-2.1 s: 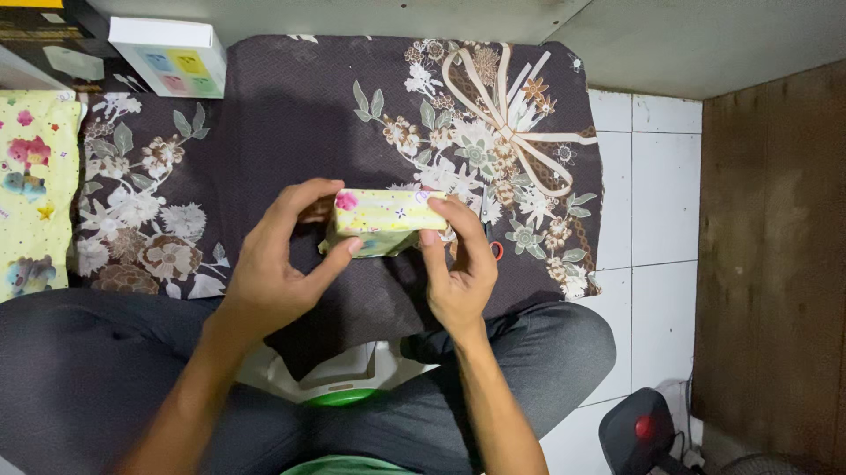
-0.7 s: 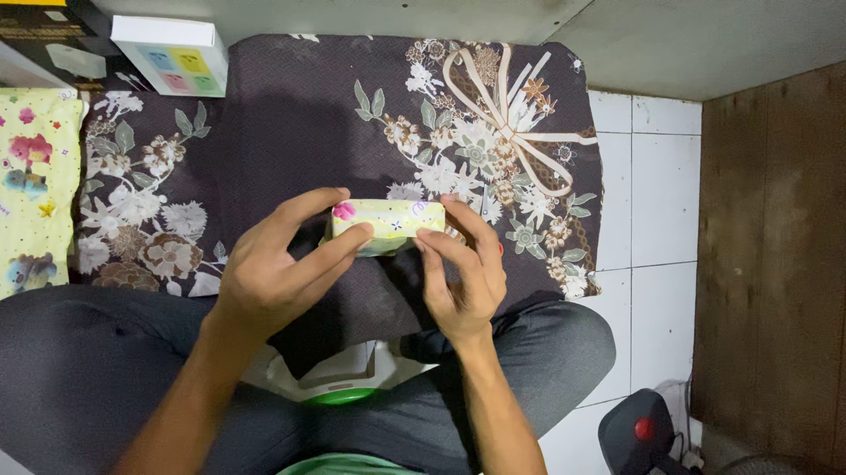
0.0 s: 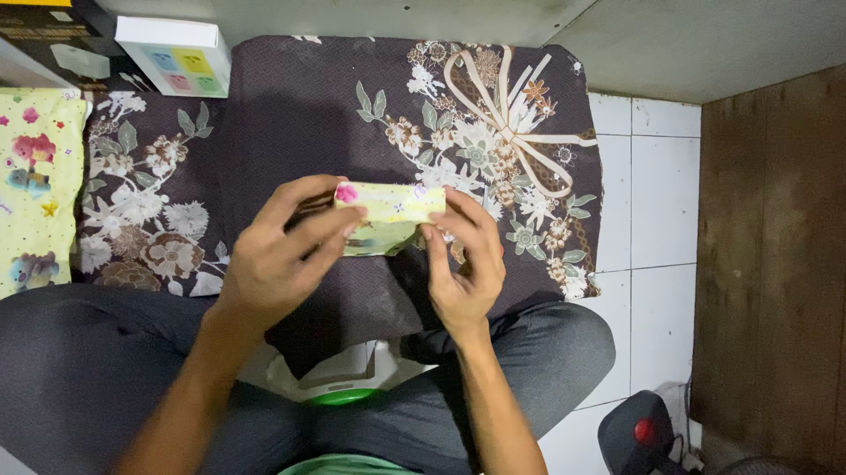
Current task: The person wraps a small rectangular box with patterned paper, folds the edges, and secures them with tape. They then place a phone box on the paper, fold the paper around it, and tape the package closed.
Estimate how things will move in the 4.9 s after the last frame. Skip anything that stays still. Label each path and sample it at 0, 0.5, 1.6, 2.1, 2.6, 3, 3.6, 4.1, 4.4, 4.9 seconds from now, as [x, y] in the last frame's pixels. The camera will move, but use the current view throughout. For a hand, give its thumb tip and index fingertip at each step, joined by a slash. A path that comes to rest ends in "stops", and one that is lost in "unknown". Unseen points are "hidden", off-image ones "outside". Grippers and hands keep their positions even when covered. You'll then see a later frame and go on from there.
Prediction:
box wrapped in yellow patterned paper: [389, 216] [362, 189] stops
small yellow tape roll: hidden [450, 225] [443, 230] [424, 231] [407, 256] [404, 258] [393, 271] [390, 270] stops
left hand: [349, 234]/[360, 206] [330, 197]/[326, 182] [386, 253]/[383, 238] [390, 254]/[387, 231] [388, 271]/[395, 242] [382, 264]/[384, 248] [374, 264]/[376, 253] [375, 260]/[370, 248] [365, 255]/[360, 240] [361, 247]/[359, 235]
right hand: [428, 229]/[437, 216] [395, 231]/[401, 201] [441, 250]/[456, 211] [417, 253]/[430, 221] [401, 284]/[414, 236] [397, 286]/[410, 238] [387, 292]/[399, 265] [383, 288]/[396, 266] [376, 291]/[388, 274] [378, 289]/[390, 277]

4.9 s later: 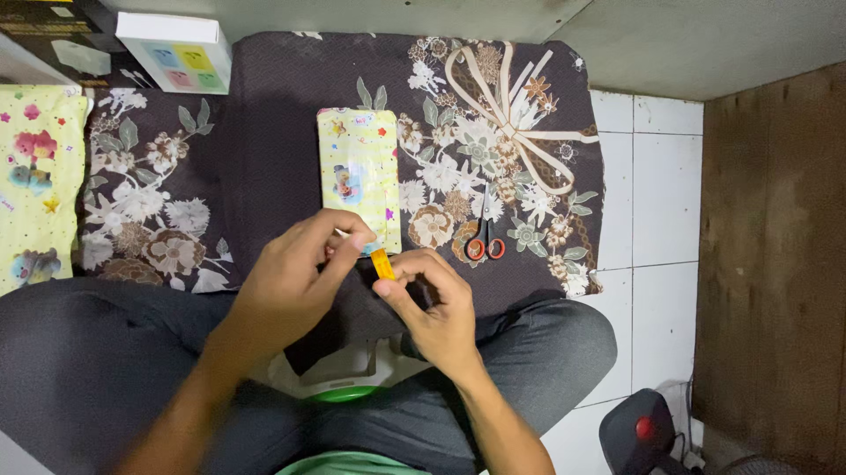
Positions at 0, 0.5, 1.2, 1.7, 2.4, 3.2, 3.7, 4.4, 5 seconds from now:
small yellow tape roll: [383, 265] [377, 264] [385, 270] [382, 271] [363, 284] [366, 302] [366, 305] [365, 302] [410, 269]
red and black scissors: [485, 231] [485, 231] [492, 231] [487, 229] [422, 287] [417, 302] [418, 302] [419, 309] [492, 230]
left hand: [360, 244]/[357, 232] [370, 284]/[356, 234] [386, 290]/[369, 244] [385, 292]/[361, 249] [365, 306]/[354, 267] [368, 323]/[370, 280] [371, 325]/[370, 286] [369, 323]/[376, 271] [409, 290]/[400, 245]
right hand: [377, 286]/[389, 274] [379, 298]/[390, 268] [476, 244]/[497, 226] [473, 238]/[496, 219] [439, 319]/[432, 279] [438, 328]/[422, 296] [434, 326]/[420, 298] [437, 344]/[423, 291] [484, 244]/[507, 230]

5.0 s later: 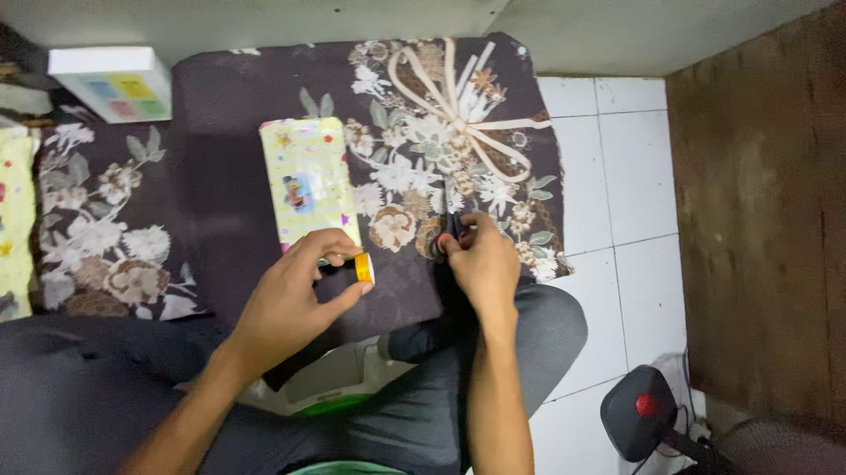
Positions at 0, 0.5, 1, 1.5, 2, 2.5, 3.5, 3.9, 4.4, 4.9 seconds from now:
box wrapped in yellow patterned paper: [309, 187] [309, 187] [309, 187] [309, 187] [309, 187] [309, 187] [315, 193] [327, 188] stops
small yellow tape roll: [365, 269] [374, 269] [370, 261] [409, 224] stops
left hand: [364, 289]/[351, 246] [373, 289]/[358, 245] [372, 285]/[355, 241] [366, 282]/[346, 243] [363, 283]/[349, 245] [308, 253]/[299, 221] [307, 284]/[306, 272] [336, 271]/[336, 256] [346, 276]/[341, 253] [343, 271]/[336, 253]
right hand: [444, 239]/[466, 223] [441, 238]/[462, 218] [369, 271]/[373, 234] [397, 233]/[422, 198] [366, 255]/[374, 206] [366, 248]/[370, 211] [349, 260]/[357, 219] [372, 246]/[374, 219] [366, 258]/[372, 227] [356, 259]/[364, 227]

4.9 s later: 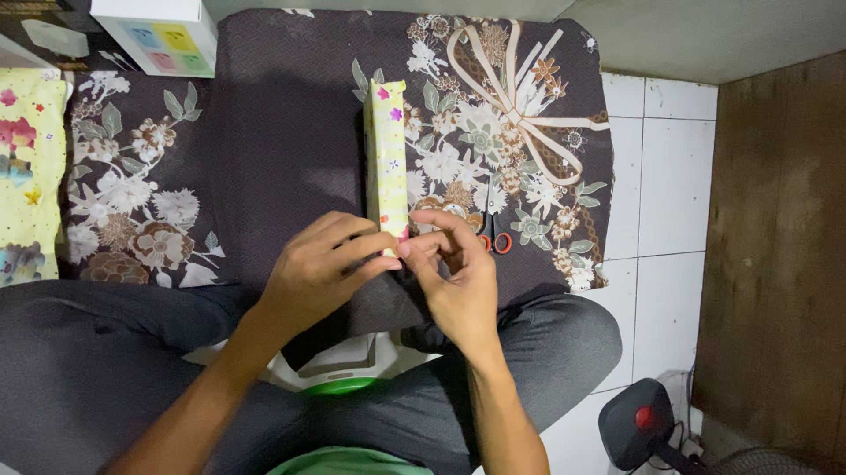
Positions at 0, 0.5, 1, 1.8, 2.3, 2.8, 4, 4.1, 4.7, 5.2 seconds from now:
left hand: [392, 262]/[387, 243] [393, 274]/[386, 249] [392, 265]/[386, 236] [393, 262]/[388, 248] [393, 275]/[388, 263] [389, 276]/[388, 267] [390, 256]/[375, 208] stops
right hand: [403, 250]/[414, 217] [403, 247]/[415, 213] [411, 254]/[419, 214] [422, 257]/[425, 226] [404, 276]/[406, 255] [405, 280]/[410, 269] [398, 242]/[402, 237] [397, 242]/[403, 236] [396, 234]/[418, 214] [395, 233]/[413, 208]

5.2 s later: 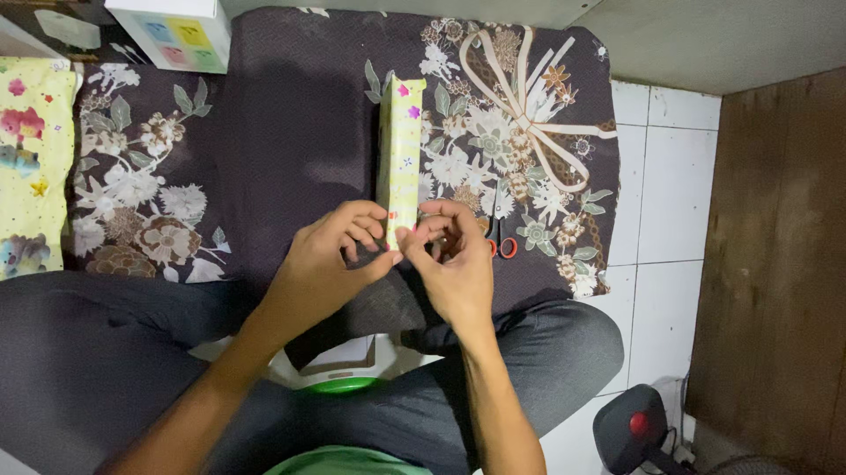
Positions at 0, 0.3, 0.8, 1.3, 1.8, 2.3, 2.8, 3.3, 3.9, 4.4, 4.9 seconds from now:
box wrapped in yellow patterned paper: [400, 164] [400, 164] [404, 180] [374, 181] [364, 193] [361, 188] [351, 177] [313, 47] outside outside outside
left hand: [396, 258]/[386, 217] [398, 262]/[387, 216] [370, 216]/[347, 186] [346, 198]/[341, 179] [339, 209]/[324, 200] [337, 205]/[323, 187] [321, 193]/[313, 171] [273, 95]/[261, 77] [255, 11]/[227, 7] [267, 13]/outside [279, 31]/[242, 12]
right hand: [402, 236]/[421, 211] [396, 232]/[417, 203] [446, 223]/[445, 203] [412, 228]/[406, 213] [397, 236]/[403, 210] [386, 224]/[405, 184] [380, 209]/[390, 175] [348, 106]/[363, 68] [336, 34]/[351, 1] [329, 39]/[349, 2] [320, 35]/outside

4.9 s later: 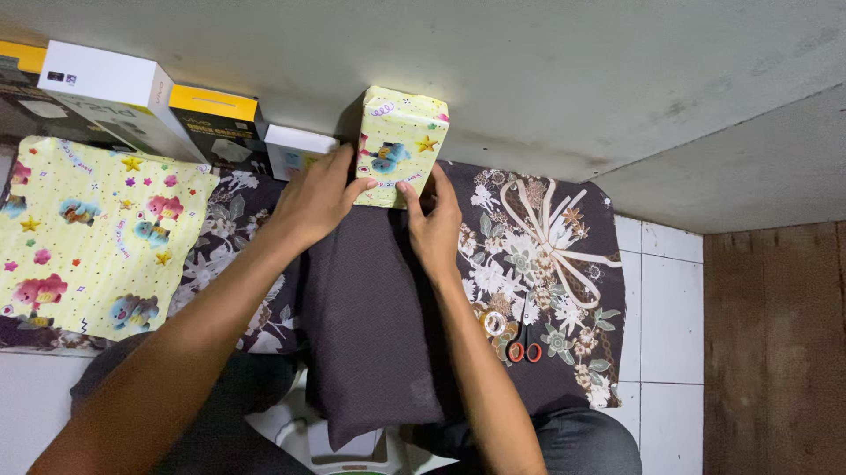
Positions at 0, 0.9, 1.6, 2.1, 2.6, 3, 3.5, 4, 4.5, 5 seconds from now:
left hand: [376, 181]/[348, 165] [371, 183]/[348, 173] [358, 140]/[344, 94] [370, 148]/[364, 102] [355, 182]/[358, 196] [359, 190]/[363, 189] [345, 195]/[340, 182] [199, 198]/[204, 195] [167, 184]/[169, 178] [85, 154]/[48, 133]
right hand: [402, 185]/[423, 160] [413, 185]/[426, 161] [438, 172]/[466, 130] [434, 163]/[454, 122] [430, 206]/[431, 187] [419, 211]/[425, 187] [408, 228]/[417, 202] [302, 224]/[302, 200] [252, 166]/[247, 135] [171, 151]/[163, 94]

